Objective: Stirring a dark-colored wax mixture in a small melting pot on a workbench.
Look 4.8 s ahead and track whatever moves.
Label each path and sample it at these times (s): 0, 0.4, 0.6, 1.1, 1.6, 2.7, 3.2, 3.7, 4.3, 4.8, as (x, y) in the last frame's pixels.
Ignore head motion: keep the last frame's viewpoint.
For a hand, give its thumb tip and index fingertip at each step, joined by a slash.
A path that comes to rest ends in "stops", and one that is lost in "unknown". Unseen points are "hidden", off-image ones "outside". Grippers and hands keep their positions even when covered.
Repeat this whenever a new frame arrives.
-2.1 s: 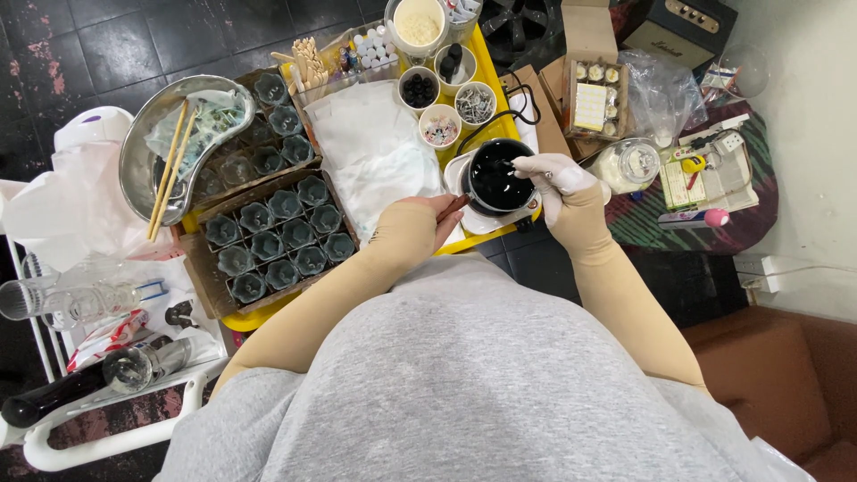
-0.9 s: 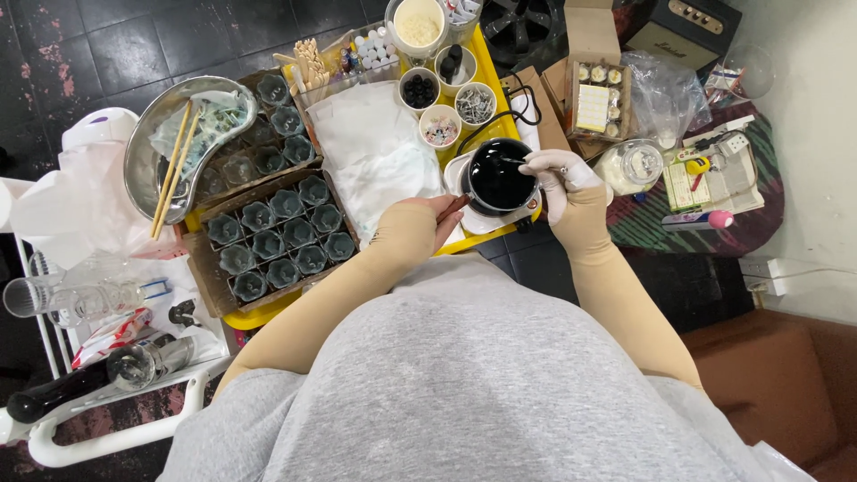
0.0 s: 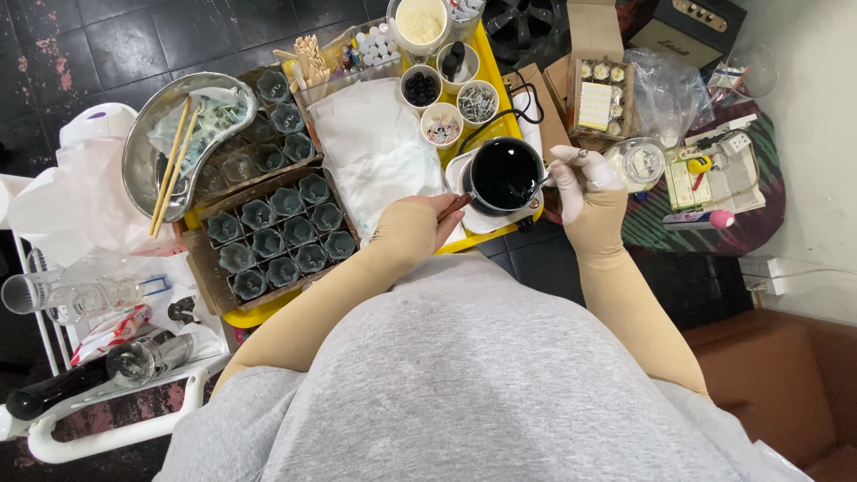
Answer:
long metal stirring spoon: (552, 175) (541, 165) (558, 162) (593, 171) (583, 170) (571, 161) (574, 167) (579, 167) (577, 167) (588, 163)
right hand: (555, 166)/(553, 155) (563, 158)/(559, 140) (597, 151)/(596, 134) (630, 162)/(634, 152) (609, 155)/(616, 146) (597, 152)/(597, 135) (609, 151)/(615, 144) (616, 149)/(621, 145) (617, 153)/(619, 139) (621, 158)/(625, 151)

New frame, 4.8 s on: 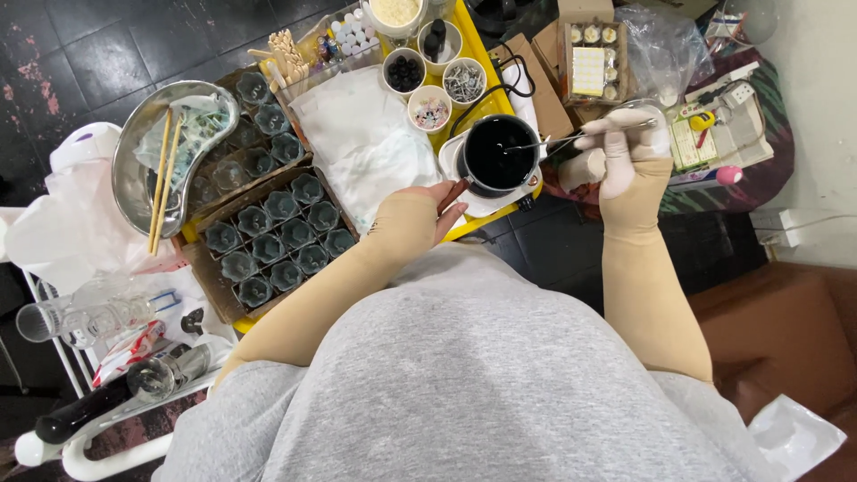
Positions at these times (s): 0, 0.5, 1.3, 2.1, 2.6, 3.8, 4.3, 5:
long metal stirring spoon: (578, 137) (576, 142) (554, 137) (530, 151) (533, 140) (521, 153) (487, 175) (501, 228)
left hand: (463, 209)/(454, 196) (458, 213)/(443, 197) (451, 210)/(440, 199) (449, 213)/(444, 203) (449, 215)/(445, 202) (427, 213)/(422, 208) (423, 212)/(404, 217) (421, 212)/(406, 215)
right hand: (612, 128)/(616, 120) (596, 131)/(602, 124) (561, 136)/(563, 130) (527, 154)/(523, 149) (537, 141)/(530, 134) (526, 162)/(523, 154) (496, 185)/(489, 177) (508, 244)/(500, 236)

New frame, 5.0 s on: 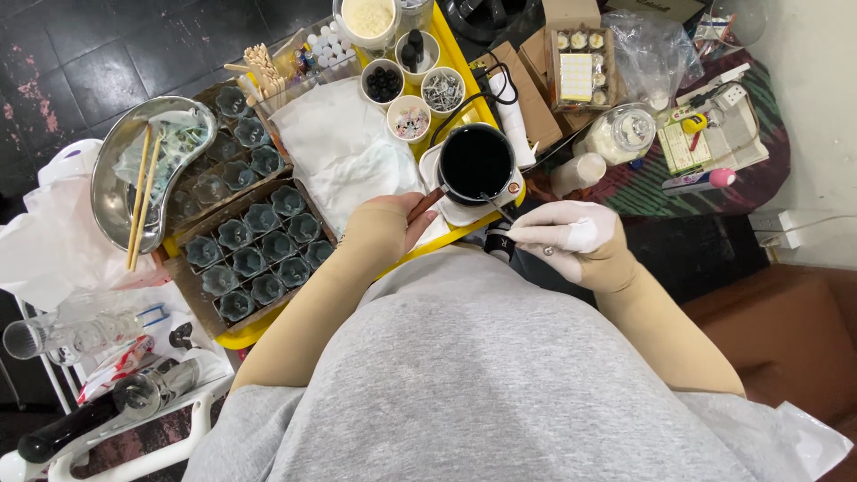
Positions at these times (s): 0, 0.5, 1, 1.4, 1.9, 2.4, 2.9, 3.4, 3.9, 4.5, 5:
long metal stirring spoon: (518, 225) (528, 213) (546, 174) (522, 201) (497, 195) (511, 187) (509, 161) (527, 154) (556, 155) (549, 154) (547, 160)
right hand: (526, 241)/(519, 233) (547, 224)/(534, 216) (562, 181)/(555, 177) (531, 202)/(528, 200) (503, 194)/(497, 189) (515, 186)/(504, 181) (504, 167)/(494, 156) (532, 154)/(525, 144) (579, 145)/(576, 133) (567, 150)/(564, 141) (574, 152)/(573, 135)

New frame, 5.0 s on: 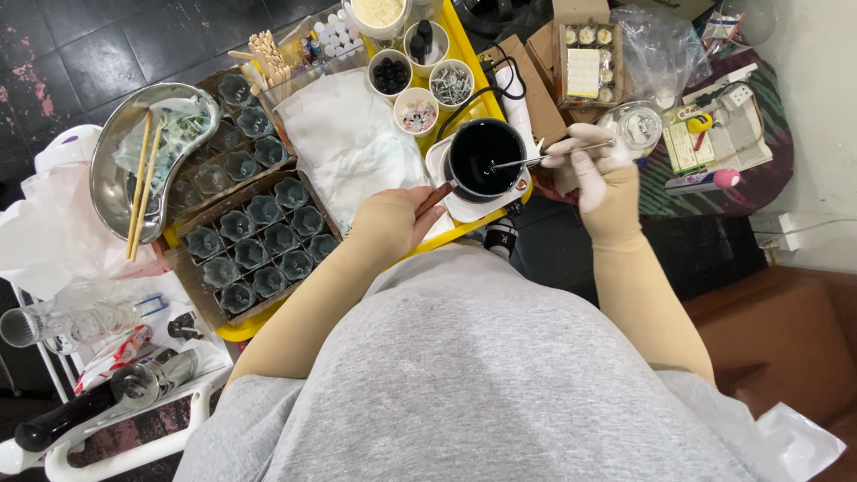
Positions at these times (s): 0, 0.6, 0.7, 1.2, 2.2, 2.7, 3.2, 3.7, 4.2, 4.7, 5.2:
long metal stirring spoon: (552, 157) (553, 152) (553, 151) (554, 151) (555, 142) (562, 136) (567, 148) (551, 147) (548, 143) (542, 144) (522, 137)
right hand: (579, 149)/(578, 133) (579, 139)/(579, 125) (579, 138)/(580, 124) (575, 137)/(579, 129) (583, 134)/(584, 116) (582, 133)/(582, 131) (579, 145)/(579, 142) (554, 149)/(555, 146) (551, 145)/(550, 137) (547, 143)/(544, 137) (530, 144)/(523, 138)

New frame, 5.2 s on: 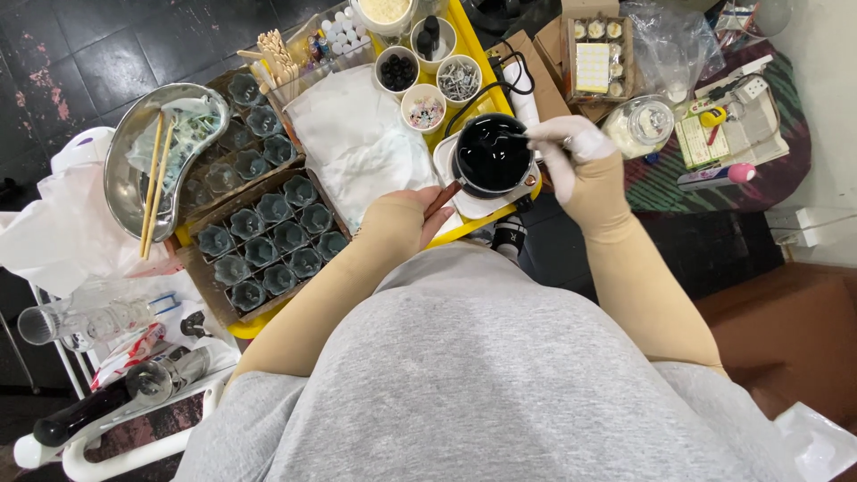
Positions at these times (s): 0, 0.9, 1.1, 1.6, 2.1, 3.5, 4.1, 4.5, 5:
long metal stirring spoon: (530, 137) (509, 147) (501, 137) (499, 140) (485, 160) (498, 138) (511, 156) (546, 154) (540, 139)
right hand: (538, 144)/(531, 137) (498, 150)/(485, 140) (496, 145)/(485, 137) (498, 145)/(487, 136) (477, 163)/(466, 152) (507, 140)/(492, 139) (514, 161)/(501, 162) (547, 157)/(531, 159) (544, 152)/(527, 150)

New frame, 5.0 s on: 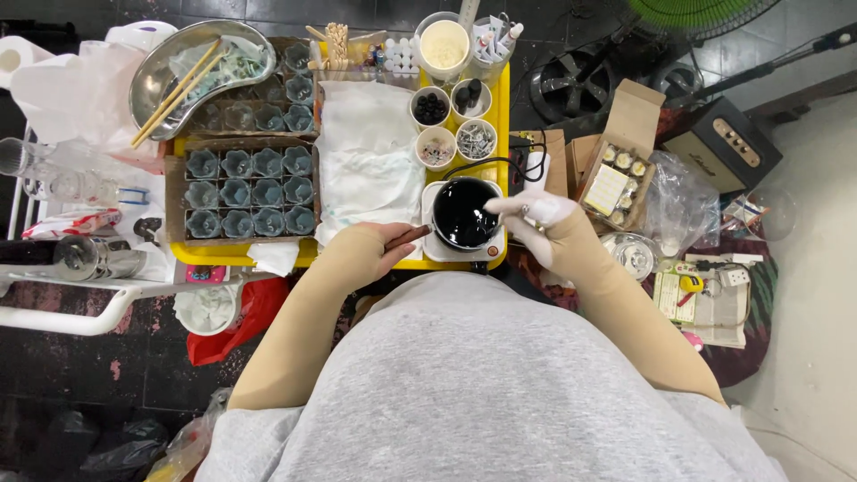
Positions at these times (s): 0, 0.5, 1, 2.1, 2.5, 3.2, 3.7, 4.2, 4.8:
long metal stirring spoon: (503, 209) (491, 200) (483, 188) (397, 148) (378, 198) (502, 154) (501, 172) (526, 163) (537, 161)
right hand: (503, 222)/(488, 212) (495, 213)/(479, 203) (488, 199)/(471, 191) (404, 167)/(392, 164) (391, 209)/(377, 206) (502, 157)/(500, 149) (505, 169)/(501, 160) (556, 132)/(552, 121) (567, 129)/(563, 121)

